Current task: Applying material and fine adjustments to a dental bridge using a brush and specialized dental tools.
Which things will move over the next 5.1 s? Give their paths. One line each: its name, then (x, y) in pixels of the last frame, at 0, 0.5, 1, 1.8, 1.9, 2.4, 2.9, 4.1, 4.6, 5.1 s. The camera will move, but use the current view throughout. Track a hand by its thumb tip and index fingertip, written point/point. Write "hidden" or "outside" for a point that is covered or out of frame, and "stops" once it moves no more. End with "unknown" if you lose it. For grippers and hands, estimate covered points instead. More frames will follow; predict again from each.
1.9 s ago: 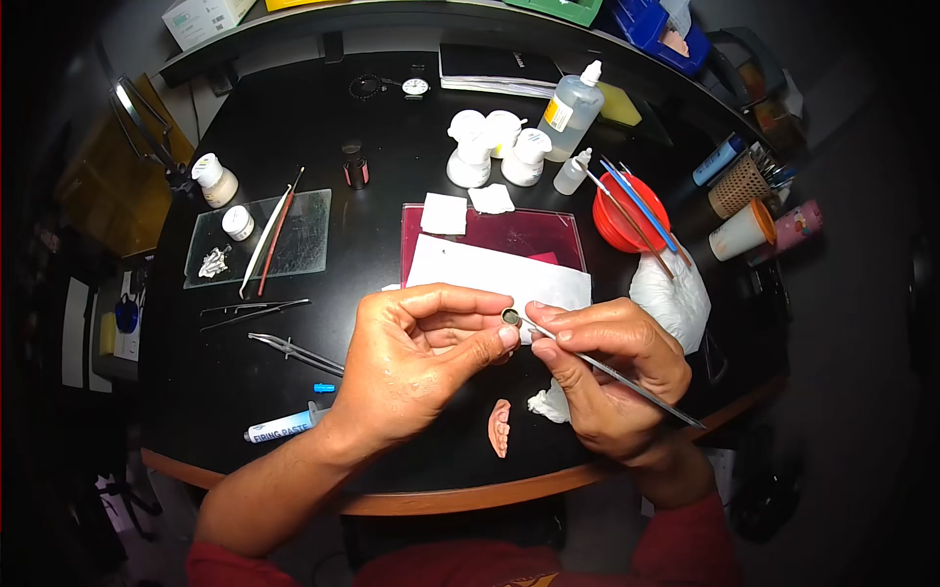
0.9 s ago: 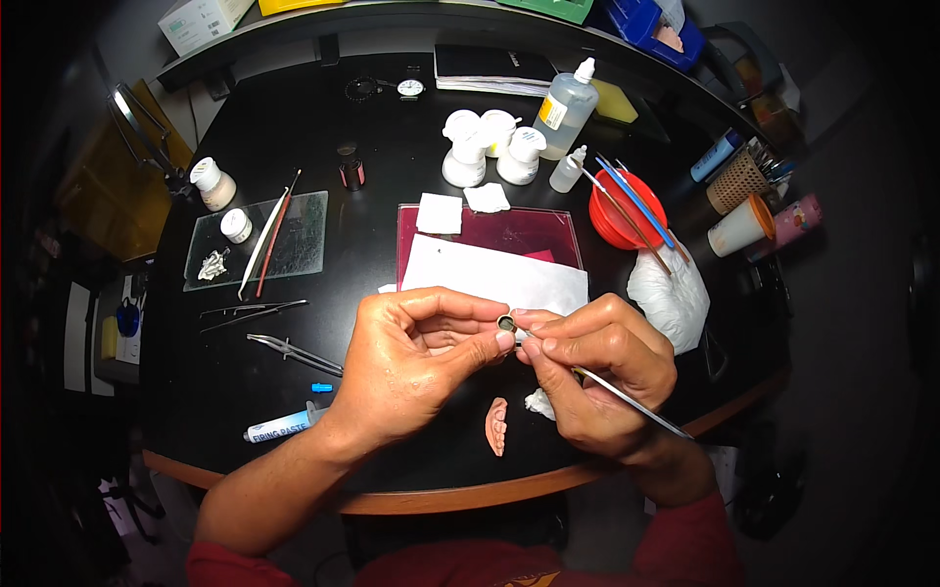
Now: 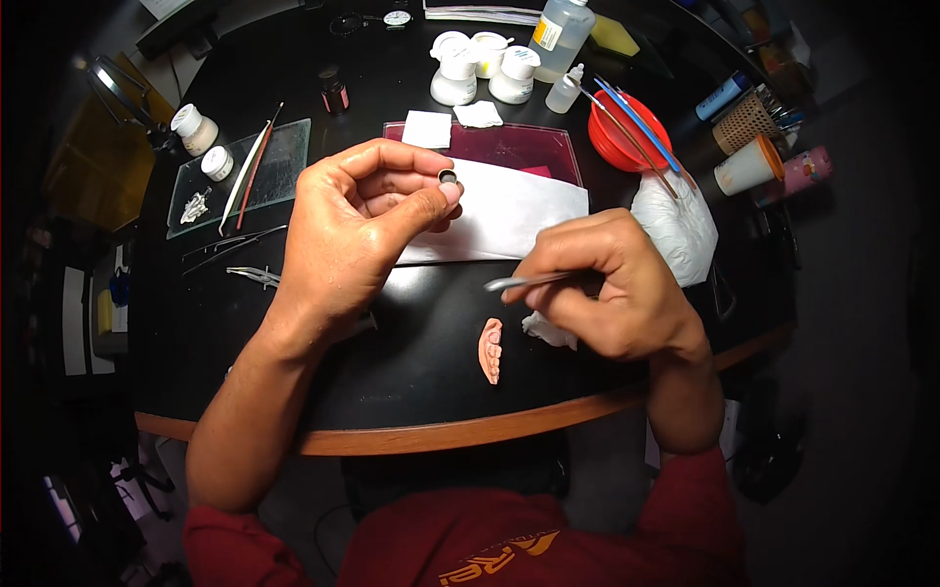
metal scalpel: (538, 279) (507, 333) (547, 227) (549, 212) (548, 211) (551, 220) (556, 226) (543, 233) (540, 236) (538, 253)
pink dental model: (491, 351) (487, 358) (506, 252) (523, 229) (518, 231) stops
small white dental crown with metal lining: (448, 178) (454, 182) (479, 191) (495, 225) (492, 225) (505, 229) (509, 232) hidden hidden hidden
left hand: (453, 189)/(447, 165) (457, 192)/(454, 168) (462, 199)/(465, 174) (497, 238)/(494, 202) (493, 235)/(492, 199) (501, 239)/(503, 207) (504, 249)/(512, 212) (491, 242)/(510, 214) (498, 233)/(510, 203) (492, 246)/(501, 219)
right hand: (543, 288)/(524, 290) (525, 345)/(517, 330) (509, 270)/(508, 240) (509, 246)/(511, 225) (502, 246)/(509, 226) (507, 256)/(521, 230) (512, 263)/(529, 237) (508, 259)/(516, 232) (505, 257)/(515, 232) (518, 256)/(513, 237)

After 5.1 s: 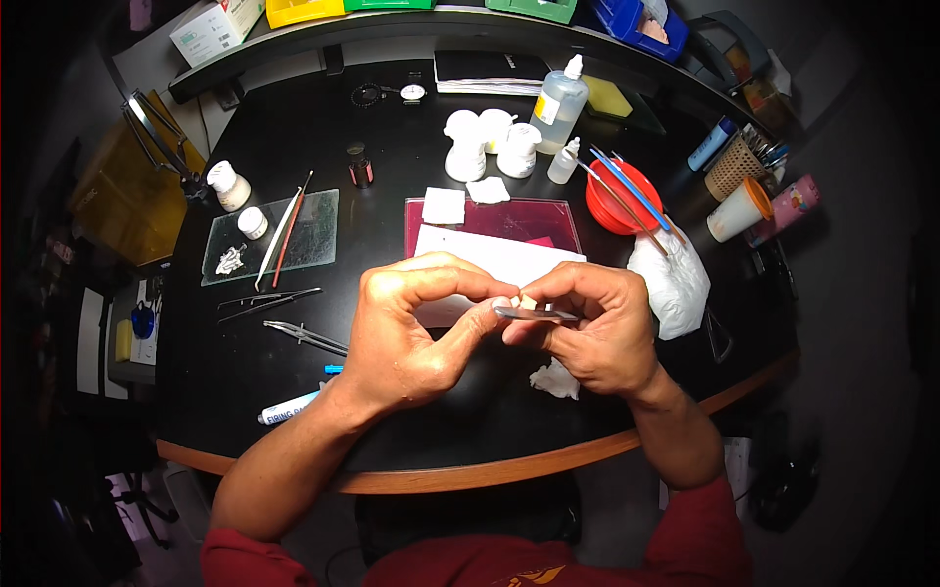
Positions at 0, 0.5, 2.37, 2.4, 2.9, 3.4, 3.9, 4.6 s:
metal scalpel: (540, 316) (554, 301) (578, 264) (579, 263) (573, 264) (546, 294) (544, 294) (549, 288)
pink dental model: (521, 302) (518, 306) (524, 295) (525, 294) (526, 301) (519, 327) stops
small white dental crown with metal lining: hidden (519, 296) hidden hidden hidden (516, 315) stops
left hand: (501, 311)/(508, 289) (499, 315)/(515, 284) (515, 311)/(506, 274) (514, 311)/(504, 274) (522, 322)/(505, 269) (538, 346)/(520, 293) (536, 347)/(503, 294) (539, 344)/(498, 300)
right hand: (524, 319)/(519, 303) (524, 315)/(524, 294) (544, 290)/(538, 264) (543, 289)/(539, 261) (549, 289)/(543, 276) (536, 311)/(528, 305) (535, 313)/(526, 307) (537, 308)/(534, 303)

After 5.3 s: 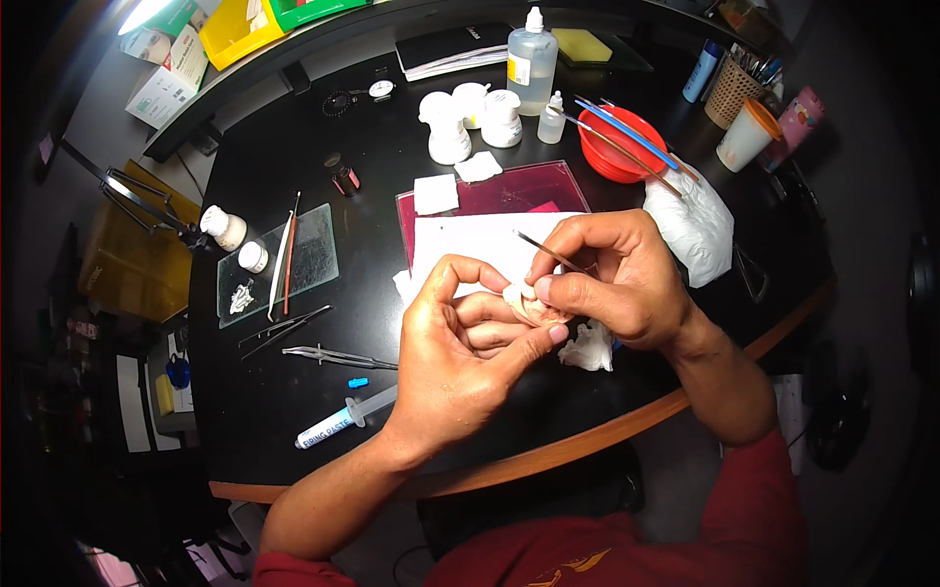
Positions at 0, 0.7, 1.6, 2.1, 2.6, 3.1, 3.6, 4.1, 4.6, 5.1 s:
metal scalpel: (558, 257) (555, 258) (567, 230) (567, 232) (561, 237) (561, 240) (563, 253) (574, 260) (560, 273) (566, 275)
pink dental model: (533, 310) (531, 308) (534, 295) (534, 294) (533, 296) (529, 296) (531, 297) (526, 291) (524, 293) (521, 298)
small white dental crown with metal lining: (529, 292) (527, 292) (533, 274) (533, 273) (531, 276) (530, 280) (529, 284) (522, 281) stops
right hand: (545, 281)/(541, 277) (545, 281)/(539, 278) (549, 264)/(544, 254) (550, 265)/(543, 253) (544, 270)/(539, 261) (542, 274)/(539, 265) (558, 279)/(539, 272) (548, 283)/(541, 273) (545, 281)/(541, 274) (540, 288)/(536, 281)

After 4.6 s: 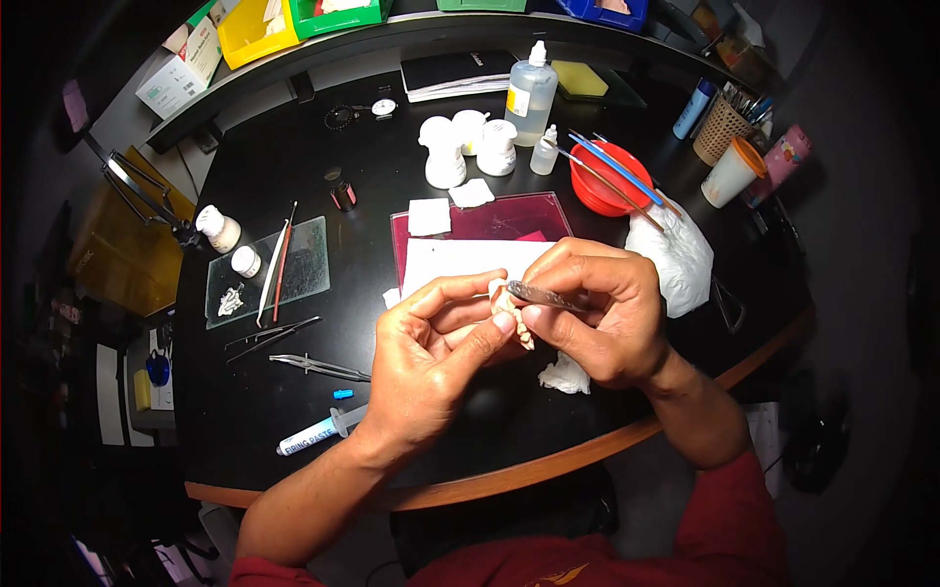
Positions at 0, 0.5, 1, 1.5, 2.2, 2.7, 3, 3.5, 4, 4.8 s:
metal scalpel: (546, 298) (549, 300) (550, 302) (548, 300) (544, 296) (484, 402) (472, 404) (450, 421) (443, 434) (447, 440)
pink dental model: (511, 316) (508, 320) (510, 323) (510, 322) (502, 301) (423, 234) (426, 232) (460, 251) (511, 310) (514, 326)
left hand: (506, 317)/(502, 274) (499, 311)/(512, 276) (495, 318)/(510, 277) (502, 312)/(514, 274) (506, 316)/(507, 269) (408, 220)/(405, 190) (426, 222)/(422, 197) (469, 280)/(457, 209) (509, 355)/(519, 271) (535, 377)/(515, 296)
right hand: (532, 305)/(528, 298) (527, 311)/(524, 304) (528, 309)/(526, 305) (529, 311)/(526, 303) (531, 305)/(532, 293) (503, 381)/(483, 371) (489, 384)/(474, 377) (489, 404)/(472, 393) (490, 415)/(477, 411) (496, 420)/(476, 415)

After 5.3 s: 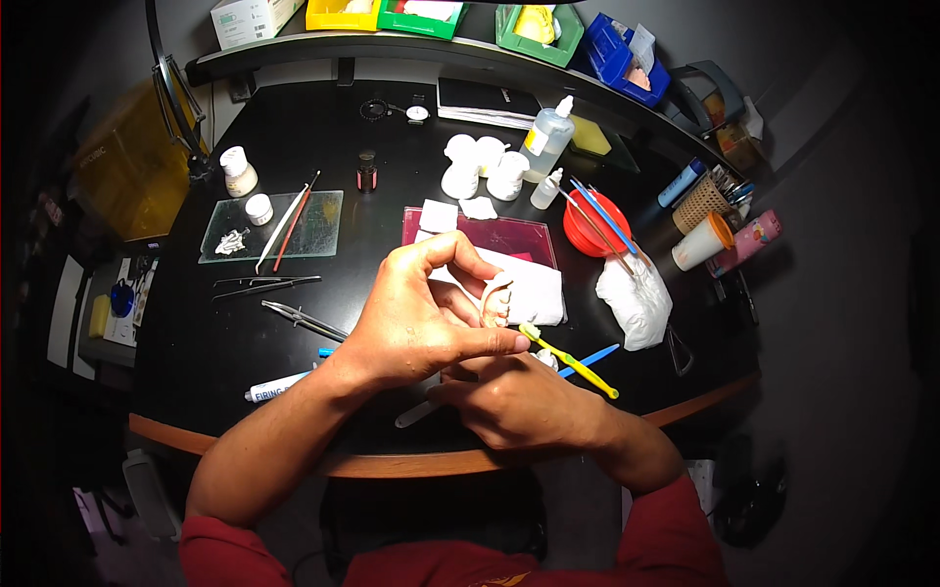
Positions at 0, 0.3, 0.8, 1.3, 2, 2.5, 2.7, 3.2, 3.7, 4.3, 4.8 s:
metal scalpel: (425, 409) (423, 408) (454, 393) stops
pink dental model: (496, 302) (498, 297) (496, 285) (509, 290) (500, 280) (510, 289) (508, 291) (513, 293) stops
left hand: (523, 338)/(493, 282) (519, 331)/(499, 277) (518, 317)/(502, 262) (518, 322)/(519, 268) (505, 314)/(506, 250) (507, 318)/(518, 263) (506, 321)/(516, 264) (511, 322)/(521, 268) (508, 329)/(521, 272) (508, 330)/(522, 278) (509, 331)/(524, 279)
right hand: (467, 410)/(444, 396) (467, 406)/(438, 392) (536, 340)/(540, 348) (528, 297)/(530, 287) (523, 292)/(519, 279) (526, 297)/(527, 284) (521, 301)/(524, 287) (523, 303)/(527, 291) (524, 306)/(529, 294) stops

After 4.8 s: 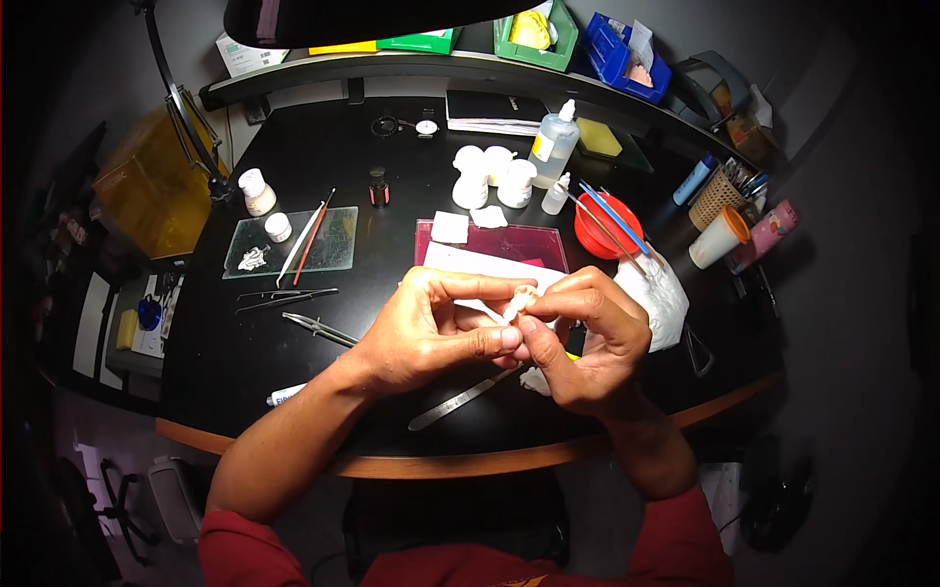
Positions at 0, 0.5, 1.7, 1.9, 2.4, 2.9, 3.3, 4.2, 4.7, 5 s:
left hand: (510, 336)/(527, 285) (513, 351)/(528, 280) (516, 359)/(532, 287) (520, 361)/(532, 283) (526, 364)/(528, 283) (528, 367)/(529, 282) (519, 361)/(527, 280) (513, 333)/(546, 303) (502, 313)/(514, 280) (515, 314)/(523, 273)
right hand: (529, 316)/(530, 303) (527, 317)/(532, 305) (533, 322)/(538, 311) (533, 321)/(539, 309) (532, 321)/(539, 311) (533, 318)/(539, 310) (534, 314)/(540, 306) (530, 320)/(546, 298) (557, 482)/(531, 474) unknown

